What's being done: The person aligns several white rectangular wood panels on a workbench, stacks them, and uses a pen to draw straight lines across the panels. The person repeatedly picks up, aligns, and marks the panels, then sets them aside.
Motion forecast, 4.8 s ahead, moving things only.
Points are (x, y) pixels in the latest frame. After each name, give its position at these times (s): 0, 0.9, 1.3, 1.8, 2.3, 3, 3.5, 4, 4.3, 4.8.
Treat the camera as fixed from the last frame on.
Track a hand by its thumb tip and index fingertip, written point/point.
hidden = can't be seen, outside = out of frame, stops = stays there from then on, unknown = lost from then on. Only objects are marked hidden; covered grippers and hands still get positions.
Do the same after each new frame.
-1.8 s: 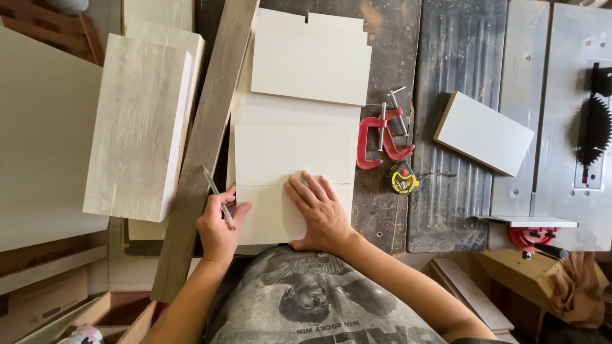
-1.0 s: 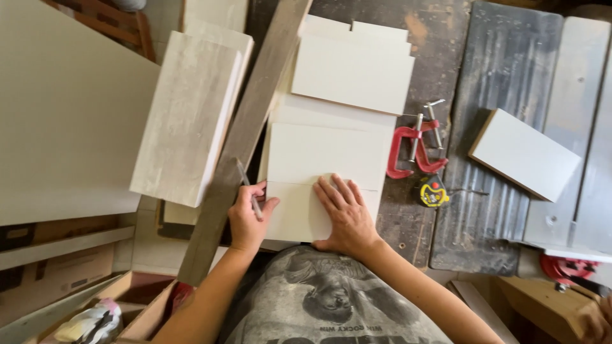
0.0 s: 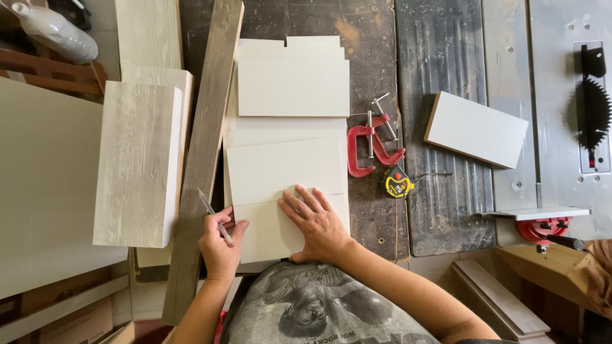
silver pen: (215, 217) (228, 191) (271, 193) (230, 199) (218, 194) (222, 136) (216, 201) (210, 206) stops
white rectangular wood panel: (282, 172) (296, 170) (356, 162) (480, 134) (478, 139) stops
white rectangular wood panel: (294, 88) (294, 88) (294, 88) (294, 88) (294, 88) (293, 121) (284, 174) (278, 175) (280, 174) (273, 177)
left hand: (246, 220)/(227, 222) (255, 204)/(243, 197) (293, 211)/(284, 203) (257, 218)/(248, 208) (248, 207)/(234, 195) (255, 167)/(241, 150) (247, 224)/(230, 207) (245, 221)/(227, 214) stops
right hand: (294, 260)/(278, 202) (336, 189)/(353, 174) (426, 180)/(418, 171) (517, 171)/(515, 168) (444, 155)/(446, 153) (332, 168)/(345, 136) (282, 250)/(278, 193) (277, 248)/(273, 196) stops

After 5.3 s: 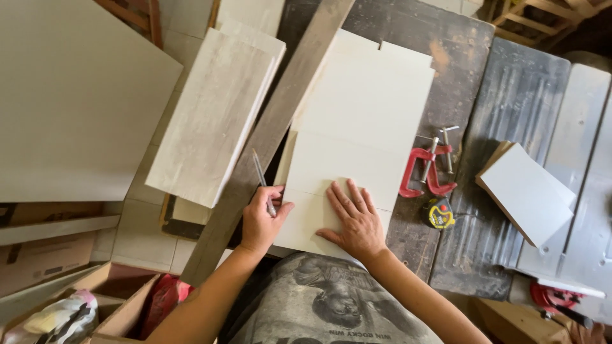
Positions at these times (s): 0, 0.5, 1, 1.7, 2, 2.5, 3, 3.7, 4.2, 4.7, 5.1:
silver pen: (264, 183) (268, 183) (271, 183) (278, 201) (298, 86) (287, 120) (276, 143) stops
white rectangular wood panel: (332, 227) (331, 228) (332, 228) (352, 223) (370, 114) (356, 141) stops
white rectangular wood panel: (345, 170) (370, 174) (374, 181) (374, 181) (374, 181) (374, 181) (350, 196) (350, 198) (346, 197) (340, 195) (340, 196)
left hand: (294, 203)/(278, 196) (298, 204)/(282, 196) (298, 208)/(284, 198) (308, 221)/(298, 207) (328, 115)/(316, 102) (308, 149)/(304, 134) (300, 168)/(292, 156) stops
right hand: (315, 235)/(326, 189) (319, 232)/(333, 190) (325, 235)/(336, 191) (408, 240)/(420, 221) (421, 136)/(445, 114) (396, 165)/(419, 144) (333, 203)/(352, 162) (332, 198)/(349, 163) (332, 197)/(348, 164) (327, 206)/(346, 164) (328, 229)/(340, 170)

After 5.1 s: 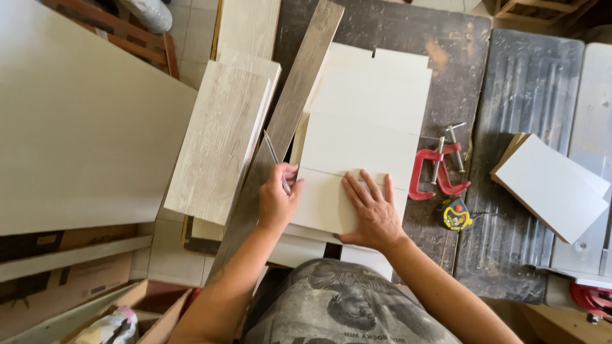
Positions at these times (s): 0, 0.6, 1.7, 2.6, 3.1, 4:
silver pen: (276, 161) (342, 186) (397, 189) (398, 191) (393, 192) (363, 154)
left hand: (302, 179)/(290, 169) (346, 186)/(351, 182) (400, 191)/(406, 191) (405, 190)/(407, 191) (402, 194)/(405, 194) (366, 193)/(362, 163)
right hand: (336, 237)/(342, 179) (342, 239)/(343, 183) (351, 238)/(355, 202) (350, 239)/(354, 202) (352, 239)/(357, 203) (348, 238)/(348, 187)

